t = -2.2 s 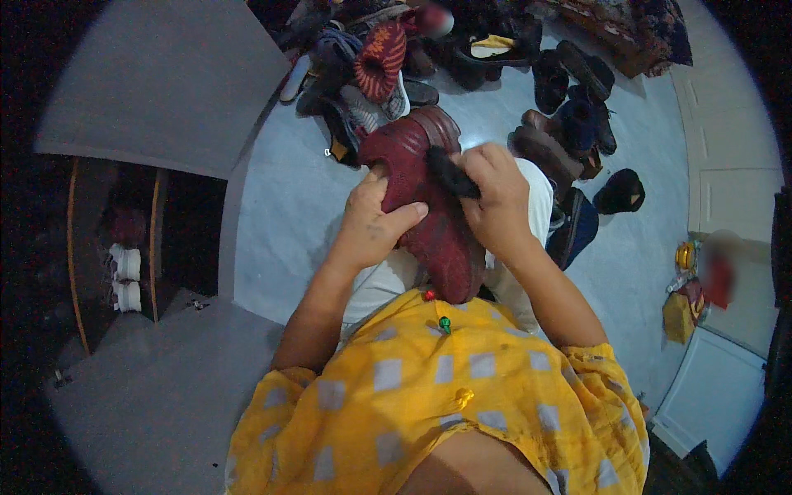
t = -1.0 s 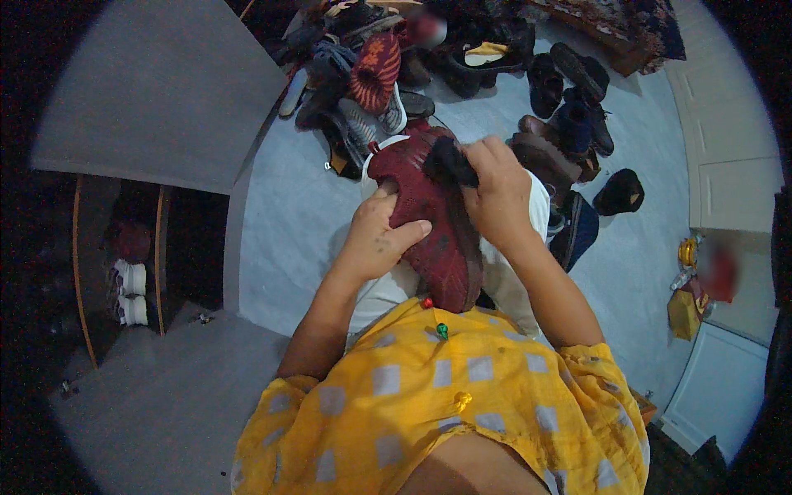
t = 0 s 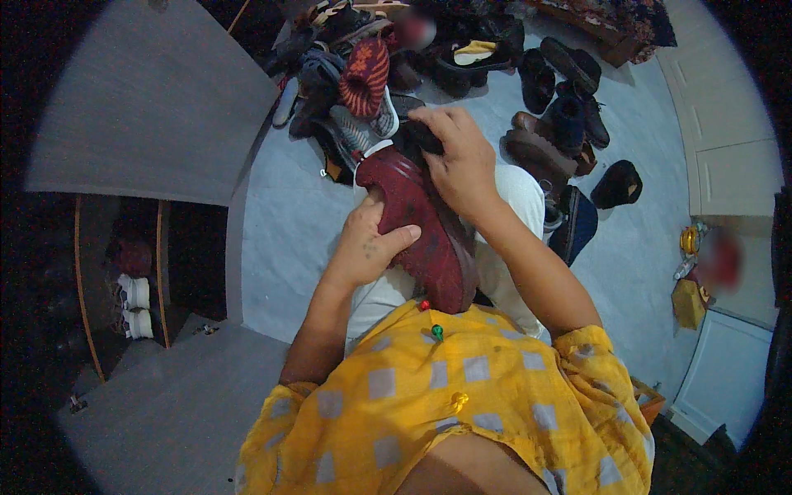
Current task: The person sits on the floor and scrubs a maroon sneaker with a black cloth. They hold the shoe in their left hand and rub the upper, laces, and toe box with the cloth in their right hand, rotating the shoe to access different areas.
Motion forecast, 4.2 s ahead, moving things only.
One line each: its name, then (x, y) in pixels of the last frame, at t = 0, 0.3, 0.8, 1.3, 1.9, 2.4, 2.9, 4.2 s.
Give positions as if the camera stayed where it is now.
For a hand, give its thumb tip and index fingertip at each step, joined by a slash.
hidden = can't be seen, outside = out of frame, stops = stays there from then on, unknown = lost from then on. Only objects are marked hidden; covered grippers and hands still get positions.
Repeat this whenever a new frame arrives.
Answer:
maroon sneaker: (423, 220) (421, 220) (420, 219) (423, 220) (421, 217) (409, 224) (409, 98) (446, 170)
black cloth: (417, 137) (431, 166) (413, 140) (432, 133) (430, 153) (416, 141) (527, 93) (519, 154)
left hand: (414, 231)/(413, 200) (413, 231)/(413, 197) (412, 229)/(412, 196) (415, 234)/(416, 199) (408, 229)/(409, 195) (377, 187)/(395, 174) (446, 175)/(437, 118) (504, 263)/(482, 247)
right hand: (424, 148)/(419, 117) (431, 207)/(436, 161) (425, 160)/(427, 144) (432, 158)/(437, 143) (435, 183)/(441, 170) (408, 162)/(418, 149) (499, 134)/(525, 112) (525, 172)/(521, 161)

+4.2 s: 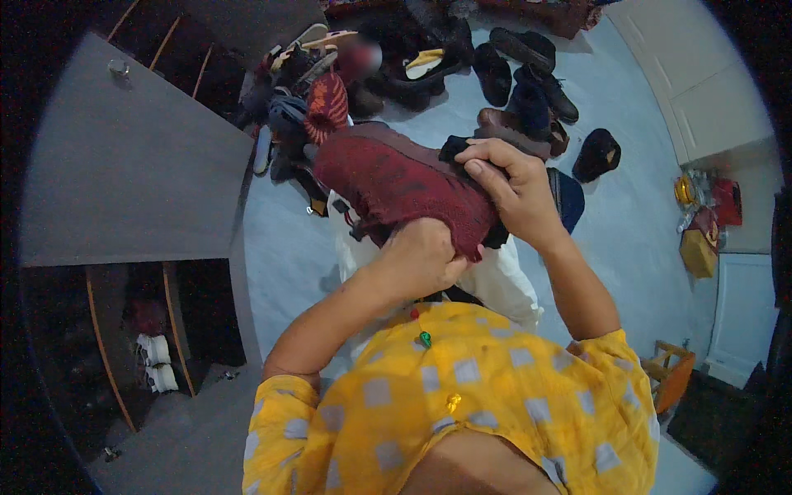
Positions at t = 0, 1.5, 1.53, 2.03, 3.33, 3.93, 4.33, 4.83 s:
maroon sneaker: (402, 186) (399, 205) (400, 204) (420, 201) (385, 187) (414, 219) (426, 237) (444, 257)
black cloth: (460, 155) (484, 214) (481, 212) (485, 192) (347, 141) (394, 152) (389, 148) (418, 155)
left hand: (475, 260)/(453, 249) (468, 267)/(457, 249) (468, 267)/(457, 250) (487, 260)/(464, 263) (455, 242)/(433, 247) (462, 293)/(449, 283) (452, 311)/(456, 286) (468, 324)/(474, 301)
right hand: (469, 170)/(465, 160) (479, 224)/(484, 215) (474, 220)/(480, 211) (477, 206)/(483, 200) (352, 147)/(341, 135) (405, 173)/(394, 153) (393, 178)/(392, 160) (399, 171)/(399, 155)

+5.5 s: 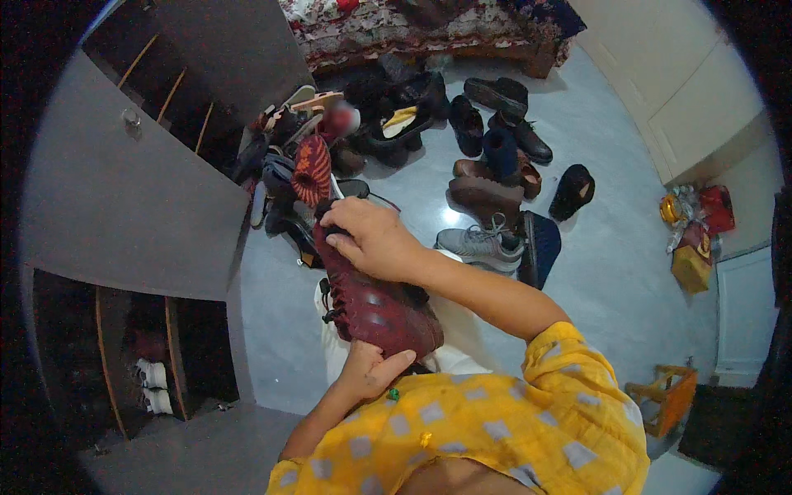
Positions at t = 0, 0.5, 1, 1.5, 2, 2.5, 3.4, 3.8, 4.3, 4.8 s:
maroon sneaker: (377, 299) (376, 287) (370, 284) (370, 284) (374, 285) (364, 283) stops
black cloth: (328, 217) (366, 217) (359, 204) (346, 208) (354, 202) (383, 228) (387, 232) (379, 232) (399, 245) (378, 208)
left hand: (411, 356)/(414, 335) (397, 349)/(393, 342) (394, 348)/(381, 348) (393, 347)/(381, 347) (396, 352)/(373, 352) (376, 343)/(366, 330) (334, 327)/(350, 301) (352, 287)/(369, 266) (360, 299)/(369, 271) (361, 300)/(367, 274)
right hand: (334, 243)/(330, 227) (369, 244)/(365, 225) (362, 227)/(358, 213) (352, 230)/(345, 217) (361, 223)/(355, 211) (391, 255)/(384, 240) (392, 261)/(387, 245) (384, 261)/(379, 246) (397, 265)/(395, 252) (380, 228)/(377, 216)

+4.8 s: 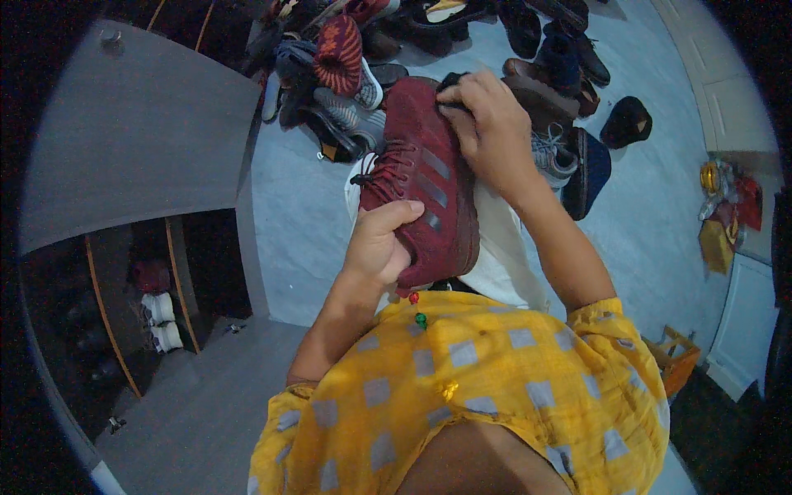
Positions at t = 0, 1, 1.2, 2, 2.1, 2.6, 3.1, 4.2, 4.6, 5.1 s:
maroon sneaker: (421, 181) (421, 181) (423, 181) (448, 174) (447, 181) (459, 190) (468, 206) (455, 222) (476, 193) (464, 192)
black cloth: (452, 89) (442, 75) (467, 131) (544, 174) (541, 174) (570, 173) (581, 164) (440, 175) (531, 107) (531, 161)
left hand: (418, 206)/(425, 172) (419, 206)/(426, 168) (418, 209)/(427, 171) (434, 262)/(430, 234) (433, 263)/(431, 239) (458, 272)/(441, 268) (473, 289)/(448, 284) (477, 268)/(460, 268) (477, 242)/(480, 209) (465, 231)/(493, 192)
right hand: (451, 114)/(450, 99) (436, 98)/(437, 80) (462, 154)/(463, 139) (546, 150)/(554, 135) (549, 148)/(552, 136) (568, 138)/(567, 129) (561, 143)/(566, 130) (454, 182)/(448, 167) (507, 109)/(511, 94) (507, 218)/(504, 197)

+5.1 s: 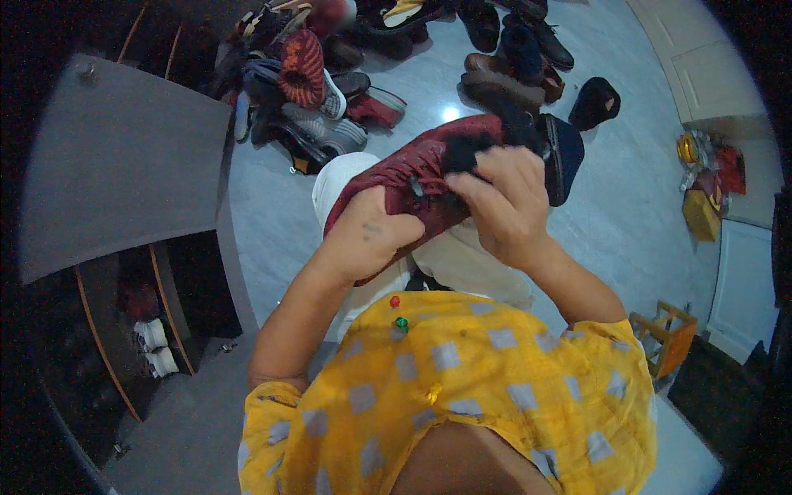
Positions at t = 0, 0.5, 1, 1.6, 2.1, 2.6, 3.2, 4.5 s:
maroon sneaker: (418, 183) (414, 167) (410, 173) (400, 169) (406, 166) (408, 167) (411, 168) (395, 178)
black cloth: (483, 145) (432, 77) (455, 135) (457, 116) (460, 101) (530, 147) (562, 148) (460, 131)
left hand: (422, 221)/(448, 180) (415, 208)/(429, 170) (416, 216)/(437, 177) (399, 205)/(413, 158) (407, 209)/(421, 166) (404, 214)/(416, 179) (407, 222)/(415, 175) (411, 215)/(426, 180)
right hand: (466, 204)/(458, 183) (442, 99)/(431, 89) (449, 175)/(440, 157) (401, 95)/(393, 84) (450, 161)/(458, 118) (543, 180)/(548, 110) (571, 128)/(563, 112) (514, 166)/(509, 152)

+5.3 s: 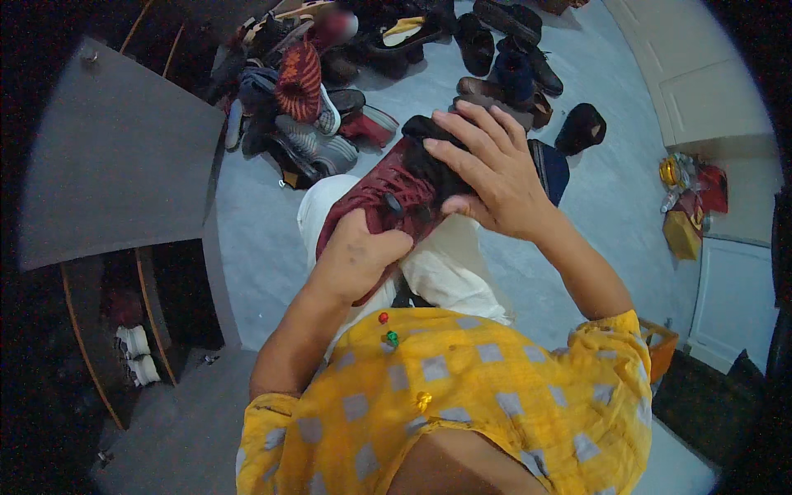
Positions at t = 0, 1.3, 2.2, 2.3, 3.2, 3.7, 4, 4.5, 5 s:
maroon sneaker: (394, 198) (393, 198) (406, 191) (406, 191) (408, 191) (400, 213) (401, 217) (412, 197) (407, 217)
black cloth: (438, 155) (413, 146) (440, 122) (435, 125) (454, 107) (358, 184) (367, 185) (399, 143) (336, 210)
left hand: (408, 233)/(426, 192) (410, 229)/(425, 185) (412, 233)/(427, 203) (412, 234)/(426, 202) (414, 237)/(415, 224) (416, 241)/(413, 227) (423, 240)/(422, 225) (419, 241)/(413, 237) (416, 245)/(413, 230)
right hand: (447, 198)/(431, 144) (422, 162)/(420, 139) (445, 135)/(439, 110) (441, 134)/(436, 110) (451, 117)/(453, 97) (365, 189)/(362, 167) (374, 193)/(373, 173) (402, 151)/(404, 133) (343, 217)/(338, 198)

